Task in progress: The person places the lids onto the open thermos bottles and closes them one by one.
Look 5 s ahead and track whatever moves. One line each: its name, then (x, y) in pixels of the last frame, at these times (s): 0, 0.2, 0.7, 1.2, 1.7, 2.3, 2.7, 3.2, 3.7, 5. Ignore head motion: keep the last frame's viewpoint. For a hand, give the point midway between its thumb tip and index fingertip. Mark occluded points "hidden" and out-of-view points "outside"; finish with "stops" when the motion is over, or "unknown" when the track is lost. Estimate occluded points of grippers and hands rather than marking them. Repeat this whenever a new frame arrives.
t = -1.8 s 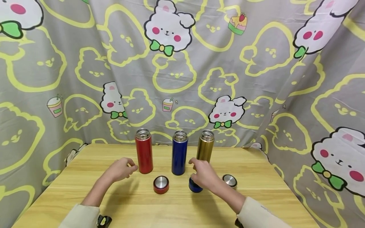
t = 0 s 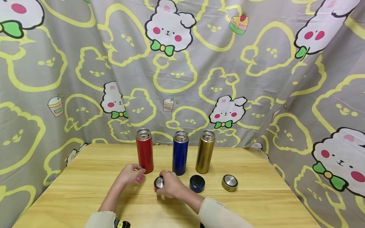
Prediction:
red thermos bottle: (145, 153) (145, 153) (145, 153) (145, 153) (145, 153) (145, 152) (146, 155) (154, 162) (169, 171) (179, 178)
red lid with steel top: (159, 184) (159, 184) (164, 182) (169, 181) (171, 182) (173, 182) (176, 178) (181, 174) (188, 172) (197, 164)
left hand: (143, 174) (143, 174) (139, 170) (139, 155) (141, 147) (144, 149) (146, 151) (155, 158) (172, 169) (181, 175)
right hand: (158, 187) (159, 187) (162, 185) (168, 184) (170, 184) (172, 184) (174, 181) (179, 177) (187, 176) (196, 167)

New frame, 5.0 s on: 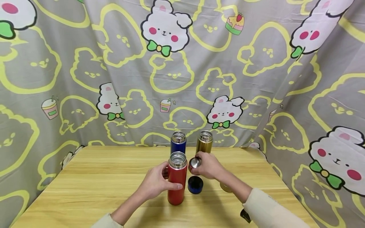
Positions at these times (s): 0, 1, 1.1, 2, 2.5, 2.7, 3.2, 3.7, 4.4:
red lid with steel top: (195, 165) (189, 141) (188, 142) (177, 154) stops
right hand: (194, 168) (187, 145) (185, 146) (173, 156) stops

